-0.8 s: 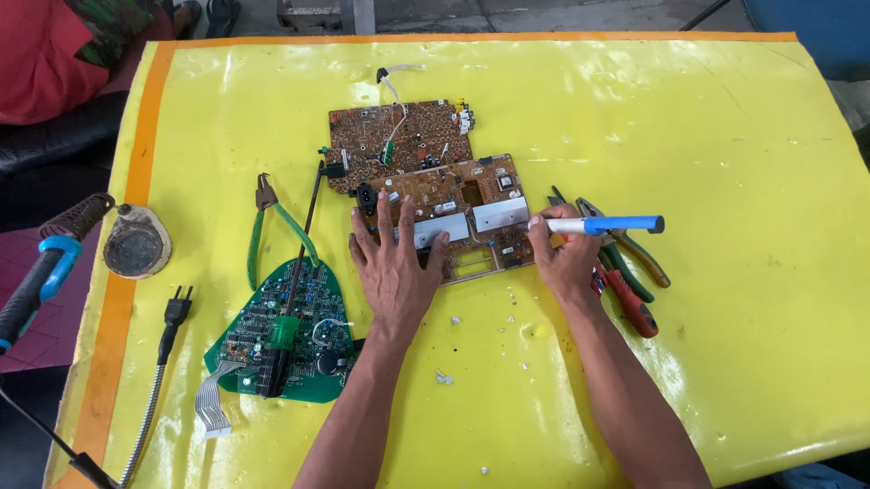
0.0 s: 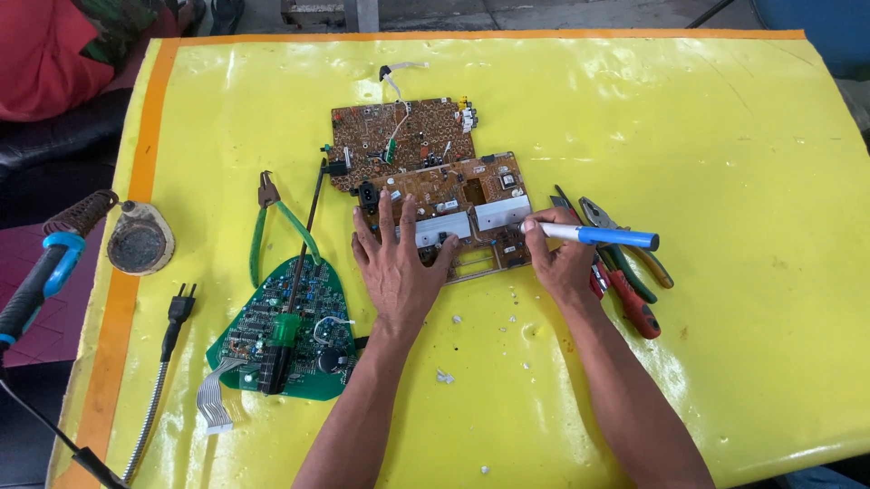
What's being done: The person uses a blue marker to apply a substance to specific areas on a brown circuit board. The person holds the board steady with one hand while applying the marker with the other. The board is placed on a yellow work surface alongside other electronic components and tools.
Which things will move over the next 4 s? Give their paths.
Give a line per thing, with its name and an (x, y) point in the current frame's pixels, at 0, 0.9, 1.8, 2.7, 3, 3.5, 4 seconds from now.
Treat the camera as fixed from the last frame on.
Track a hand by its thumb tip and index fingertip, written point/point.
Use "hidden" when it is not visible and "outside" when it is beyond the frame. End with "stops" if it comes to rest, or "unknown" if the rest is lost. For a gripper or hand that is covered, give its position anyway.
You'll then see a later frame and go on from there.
left hand: (455, 239)/(410, 198) (453, 237)/(409, 198) (453, 238)/(410, 198) (454, 239)/(406, 214) stops

